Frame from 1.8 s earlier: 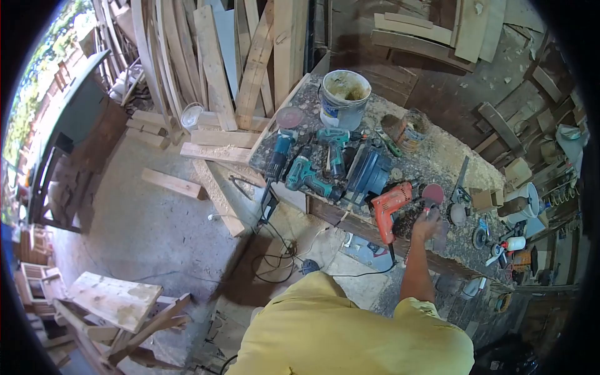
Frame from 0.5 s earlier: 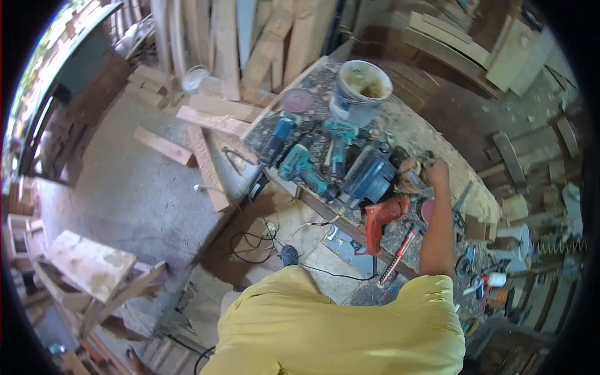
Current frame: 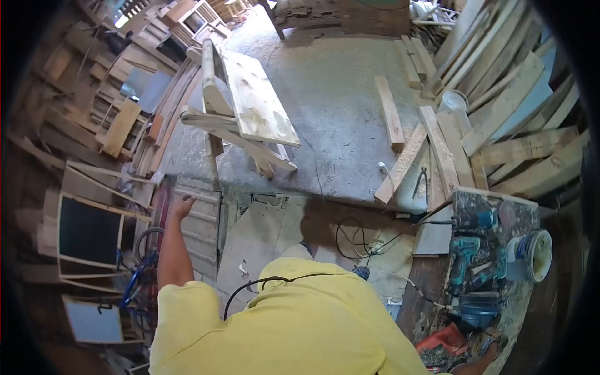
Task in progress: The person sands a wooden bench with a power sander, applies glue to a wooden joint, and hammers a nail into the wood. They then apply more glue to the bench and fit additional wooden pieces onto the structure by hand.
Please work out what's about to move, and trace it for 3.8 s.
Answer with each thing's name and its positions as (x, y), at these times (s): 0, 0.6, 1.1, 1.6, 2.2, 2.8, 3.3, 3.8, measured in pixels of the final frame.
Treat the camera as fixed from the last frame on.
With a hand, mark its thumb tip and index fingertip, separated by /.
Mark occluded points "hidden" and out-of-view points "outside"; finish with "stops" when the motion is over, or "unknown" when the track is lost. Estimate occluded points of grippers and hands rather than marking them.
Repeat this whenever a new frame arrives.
left hand: (193, 197)/(188, 196) (188, 139)/(178, 128) (187, 126)/(179, 111) (176, 135)/(169, 119) (183, 128)/(178, 115) (187, 131)/(179, 118) (187, 134)/(180, 120) (174, 120)/(173, 110)
right hand: (499, 346)/(496, 349) (418, 214)/(422, 212) (173, 118)/(172, 115) (171, 119)/(173, 118) (184, 124)/(178, 111) (184, 128)/(177, 112) (178, 129)/(177, 110) (175, 146)/(174, 135)

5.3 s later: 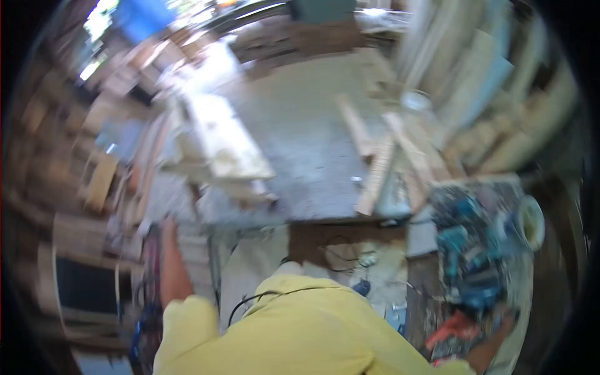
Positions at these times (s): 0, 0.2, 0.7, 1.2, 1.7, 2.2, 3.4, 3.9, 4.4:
wooden bench: (211, 145) (211, 145) (209, 150) (210, 154) (212, 155) (213, 158) (214, 157) (214, 155) (211, 152)
small white glue bottle: hidden hidden (370, 211) (163, 167) (158, 165) (158, 165) (157, 164) (160, 164) (180, 165)
left hand: (176, 216)/(172, 219) (171, 207)/(161, 203) (164, 177)/(156, 156) (161, 179)/(161, 163) (161, 178)/(160, 164) (162, 177)/(161, 163) (161, 178)/(160, 162) (161, 179)/(161, 164) (165, 179)/(158, 157)
right hand: (506, 309)/(507, 314) (515, 307)/(516, 313) (370, 213)/(379, 204) (160, 172)/(165, 167) (156, 166)/(161, 164) (157, 164)/(161, 164) (155, 164)/(159, 163) (158, 162)/(163, 162) (178, 167)/(182, 166)

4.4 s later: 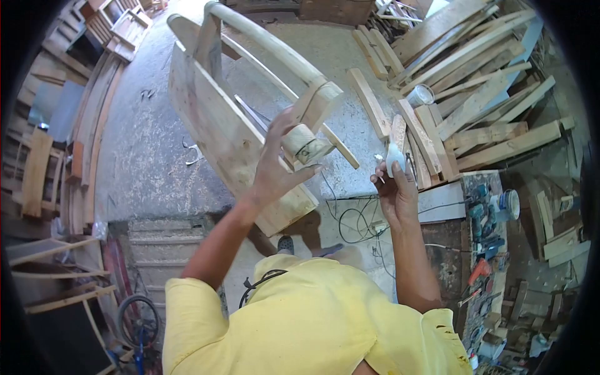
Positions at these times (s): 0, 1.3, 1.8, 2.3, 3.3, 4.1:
wooden bench: (253, 117) (298, 95) (265, 75) (244, 58) (317, 41) (386, 87)
small white glue bottle: (395, 157) (396, 76) (262, 31) (208, 6) (392, 52) (432, 136)
left hand: (321, 175)/(310, 126) (290, 162)/(274, 139) (241, 137)/(231, 115) (188, 85)/(191, 75) (360, 38)/(347, 46) (431, 104)/(409, 104)
right hand: (396, 161)/(390, 158) (396, 82)/(381, 78) (269, 37)/(260, 34) (213, 8)/(216, 18) (389, 49)/(381, 50) (432, 133)/(426, 131)

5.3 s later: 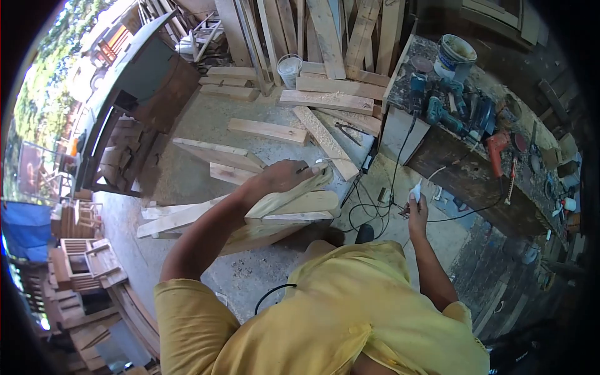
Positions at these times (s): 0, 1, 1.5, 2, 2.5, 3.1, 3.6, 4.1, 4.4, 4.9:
wooden bench: (239, 197) (298, 159) (299, 151) (267, 172) (282, 156) (294, 149) (291, 154) (270, 170) (273, 169) (242, 192)
small white glue bottle: (415, 193) (440, 96) (413, 84) (396, 92) stops
left hand: (316, 172)/(306, 174) (336, 177)/(328, 157) (337, 179)/(327, 157) (325, 190)/(300, 163) (331, 183)/(306, 160) (328, 185)/(307, 162) (329, 183)/(306, 160) (326, 187)/(302, 164) (326, 185)/(303, 162) (328, 185)/(315, 161)
right hand: (412, 194)/(409, 191) (440, 97)/(442, 93) (415, 83)/(415, 79) (398, 92)/(395, 86) (398, 92)/(397, 87) (402, 91)/(397, 79) (507, 109)/(509, 109) (504, 108)/(505, 109) (509, 102)/(510, 102) (450, 76)/(449, 74)

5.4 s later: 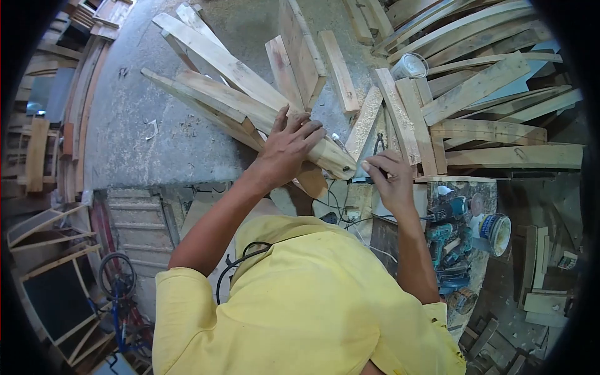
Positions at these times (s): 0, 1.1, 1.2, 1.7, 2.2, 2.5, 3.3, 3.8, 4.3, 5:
wooden bench: (253, 98) (254, 107) (255, 106) (258, 102) (261, 102) (262, 101) (262, 99) (261, 99) (262, 94) (346, 129)
left hand: (308, 165)/(325, 132) (292, 155)/(300, 115) unknown
right hand: (368, 166)/(368, 161) (354, 180)/(348, 164) (350, 184)/(347, 166) (343, 195)/(359, 166) (338, 194)/(349, 165) (330, 200)/(340, 165) (345, 197)/(349, 175) (348, 186)/(349, 170) (335, 187)/(345, 150) (433, 220)/(441, 209)

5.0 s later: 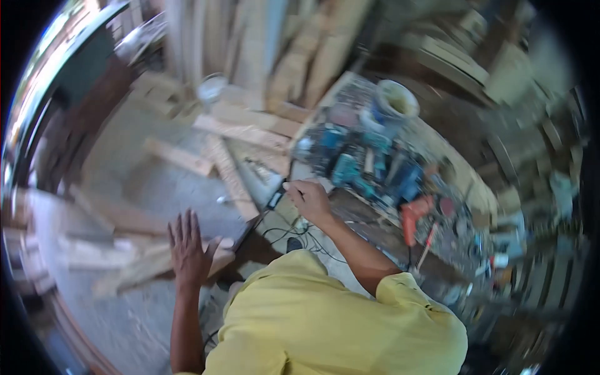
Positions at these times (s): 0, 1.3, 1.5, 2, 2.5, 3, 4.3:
wooden bench: (145, 244) (146, 247) (136, 248) (114, 267) stops
left hand: (220, 242)/(196, 213) (178, 265)/(158, 248) (185, 268)/(161, 243) (177, 270)/(158, 247) (172, 268)/(156, 249) (167, 266)/(157, 250) (172, 269)/(156, 248)
right hand: (294, 191)/(289, 176) (447, 160)/(450, 159) (423, 136)/(424, 133) (185, 251)/(179, 248) (189, 261)/(173, 257) (198, 264)/(173, 256) (200, 274)/(180, 256)

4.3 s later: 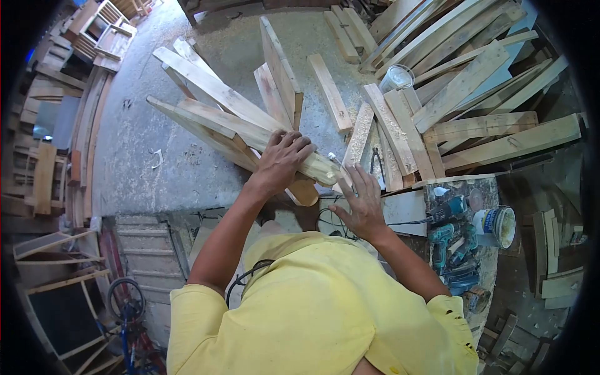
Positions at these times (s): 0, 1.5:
wooden bench: (251, 117) (320, 139)
left hand: (299, 173)/(313, 146) (340, 145)/(337, 134)
right hand: (331, 204)/(335, 175) (438, 200)/(449, 195)

